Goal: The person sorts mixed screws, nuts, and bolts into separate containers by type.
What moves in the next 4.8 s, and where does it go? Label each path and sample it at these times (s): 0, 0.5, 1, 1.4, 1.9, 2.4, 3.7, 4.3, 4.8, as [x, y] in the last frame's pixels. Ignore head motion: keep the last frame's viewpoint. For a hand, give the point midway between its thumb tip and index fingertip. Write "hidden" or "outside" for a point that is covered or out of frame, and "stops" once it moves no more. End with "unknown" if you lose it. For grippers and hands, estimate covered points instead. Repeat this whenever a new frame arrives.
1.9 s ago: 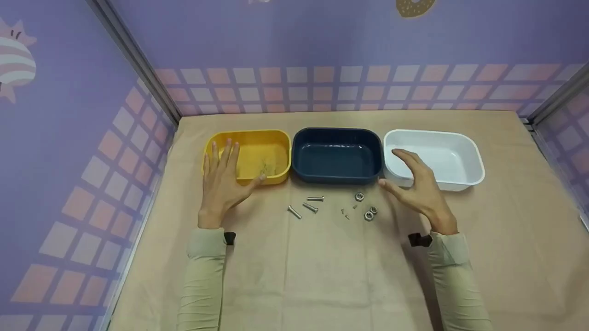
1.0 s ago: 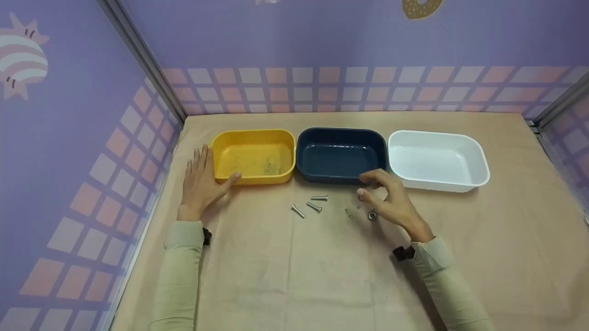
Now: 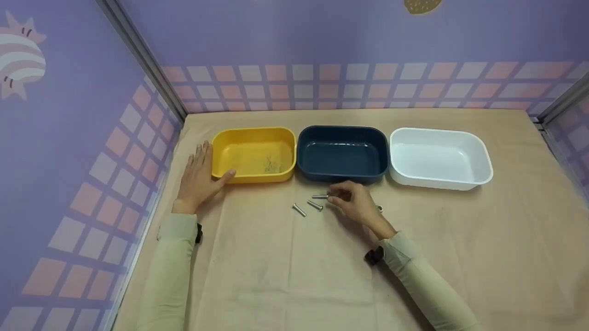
silver bolt: [320, 197] [320, 197] [320, 196] [319, 195] [308, 191] [292, 177] [257, 153] [252, 146] [246, 155]
right hand: [326, 192] [320, 195] [320, 195] [319, 194] [310, 189] [293, 176] [259, 153] [255, 145] [256, 142]

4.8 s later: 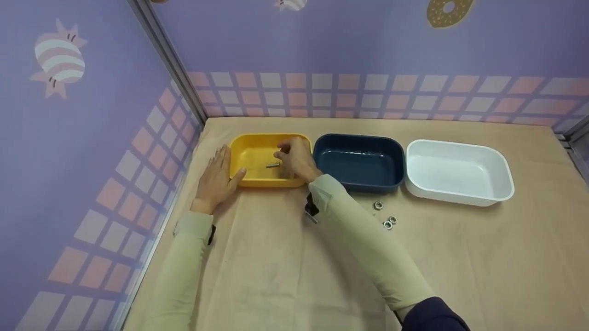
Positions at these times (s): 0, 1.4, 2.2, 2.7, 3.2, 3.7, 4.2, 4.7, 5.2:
right hand: [273, 147] [282, 149] [297, 157] [303, 165] [312, 176] [321, 189] [325, 202] [325, 211] [326, 210]

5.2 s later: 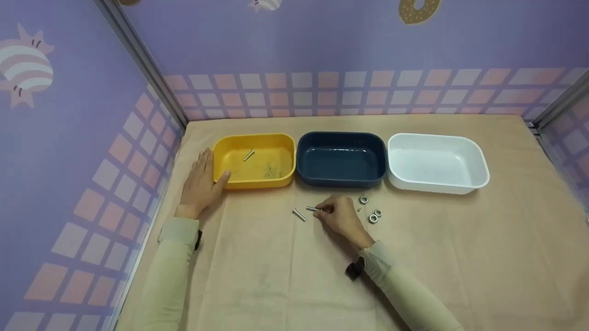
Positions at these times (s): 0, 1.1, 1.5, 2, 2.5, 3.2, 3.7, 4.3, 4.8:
silver bolt: [314, 210] [313, 204] [307, 197] [289, 185] [273, 166] [261, 151] [260, 154] [260, 160] [249, 160]
right hand: [312, 208] [312, 201] [307, 195] [288, 183] [273, 164] [260, 151] stops

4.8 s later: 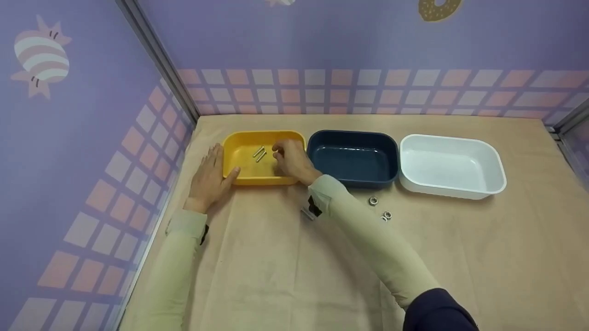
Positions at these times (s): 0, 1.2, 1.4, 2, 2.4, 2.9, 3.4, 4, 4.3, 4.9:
right hand: [271, 150] [282, 156] [283, 159] [293, 174] [299, 186] [304, 205] [304, 215] [305, 209] [305, 209] [304, 203]

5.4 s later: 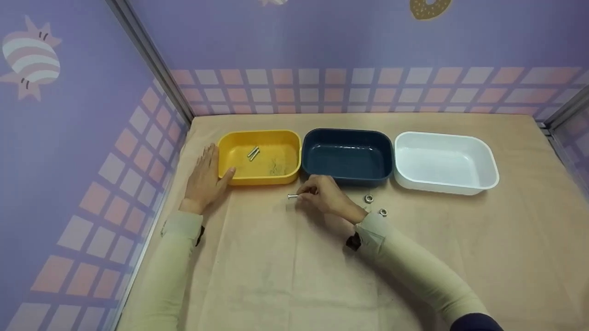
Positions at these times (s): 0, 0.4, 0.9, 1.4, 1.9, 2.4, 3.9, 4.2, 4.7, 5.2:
silver bolt: [295, 197] [288, 188] [275, 176] [262, 161] [261, 154] [262, 157] [280, 173] [280, 173] [280, 173] hidden
right hand: [295, 192] [287, 185] [274, 172] [261, 159] [260, 153] [261, 154] [278, 146] [286, 147] [301, 157] [324, 169]

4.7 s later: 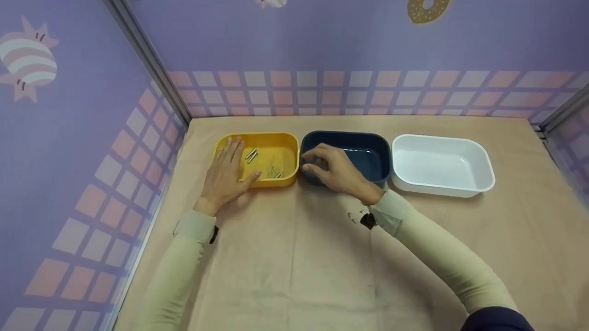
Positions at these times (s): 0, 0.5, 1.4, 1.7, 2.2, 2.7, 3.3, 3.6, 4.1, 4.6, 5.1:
small screw: [354, 221] [354, 221] hidden hidden hidden hidden [352, 219] [352, 218] [352, 207] [350, 190] [345, 175]
left hand: [248, 153] [274, 153] [307, 154] stops
right hand: [299, 160] [322, 172] [345, 207] [346, 214] [347, 217] [349, 218] [350, 218] [350, 216] [351, 204] [347, 186] [342, 171]

